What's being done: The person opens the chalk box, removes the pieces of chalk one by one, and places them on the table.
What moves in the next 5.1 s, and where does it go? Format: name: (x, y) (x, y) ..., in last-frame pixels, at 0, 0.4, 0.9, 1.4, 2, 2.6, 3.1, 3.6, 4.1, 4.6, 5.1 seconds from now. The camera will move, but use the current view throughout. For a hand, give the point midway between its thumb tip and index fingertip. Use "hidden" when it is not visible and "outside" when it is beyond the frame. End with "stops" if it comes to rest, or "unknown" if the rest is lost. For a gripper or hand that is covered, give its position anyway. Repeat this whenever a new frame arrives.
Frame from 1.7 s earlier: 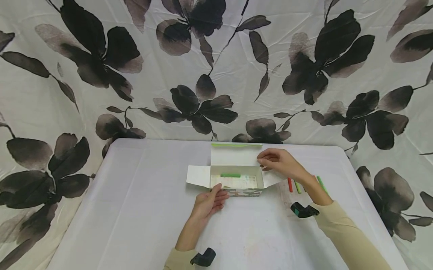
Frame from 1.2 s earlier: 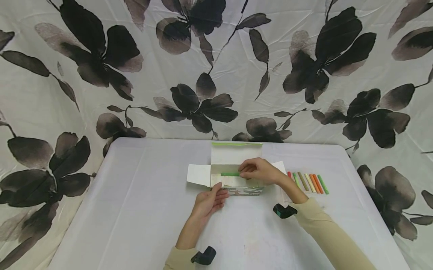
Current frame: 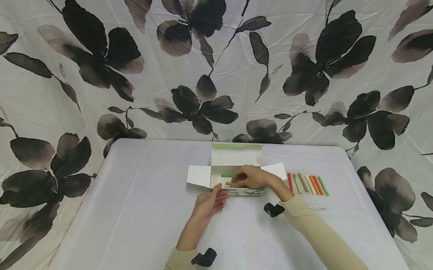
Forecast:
olive green chalk stick: (231, 184) (240, 171) (263, 161) (285, 156) (307, 162) (323, 171) (329, 182) stops
right hand: (227, 183) (236, 172) (255, 161) (277, 155) (300, 162) (314, 171) (320, 180) (321, 181) (315, 169) (306, 157) (286, 149)

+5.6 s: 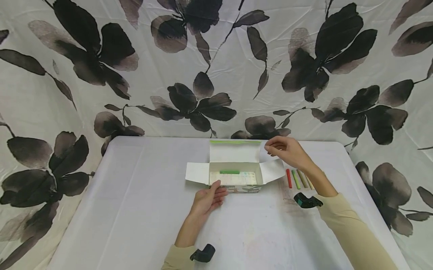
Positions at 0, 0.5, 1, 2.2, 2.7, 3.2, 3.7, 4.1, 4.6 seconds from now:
orange chalk stick: hidden hidden hidden hidden (235, 173) (254, 161) (275, 153) (292, 154) (310, 160)
right hand: (259, 147) (240, 160) (229, 174) (226, 186) (231, 174) (247, 161) (268, 152) (285, 154) (303, 160)

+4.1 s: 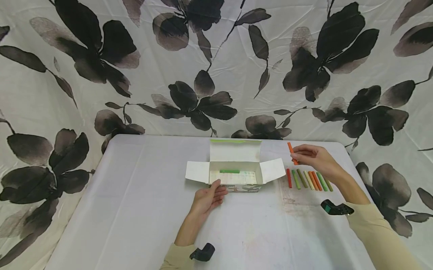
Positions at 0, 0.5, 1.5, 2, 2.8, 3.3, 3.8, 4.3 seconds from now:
orange chalk stick: (293, 154) (311, 160) (331, 177) (333, 181) stops
right hand: (285, 154) (303, 160) (323, 175) (325, 178) (311, 157) (292, 148) (269, 145) (247, 149)

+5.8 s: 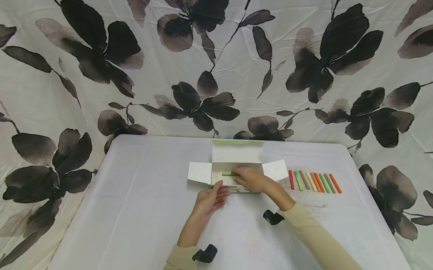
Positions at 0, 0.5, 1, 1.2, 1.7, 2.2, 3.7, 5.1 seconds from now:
bright green chalk stick: (230, 174) (228, 173) (225, 173) (228, 172) (235, 170) (252, 161) (315, 160) (344, 182)
right hand: (226, 175) (227, 176) (227, 175) (229, 174) (231, 173) (247, 164) (307, 160) (335, 182)

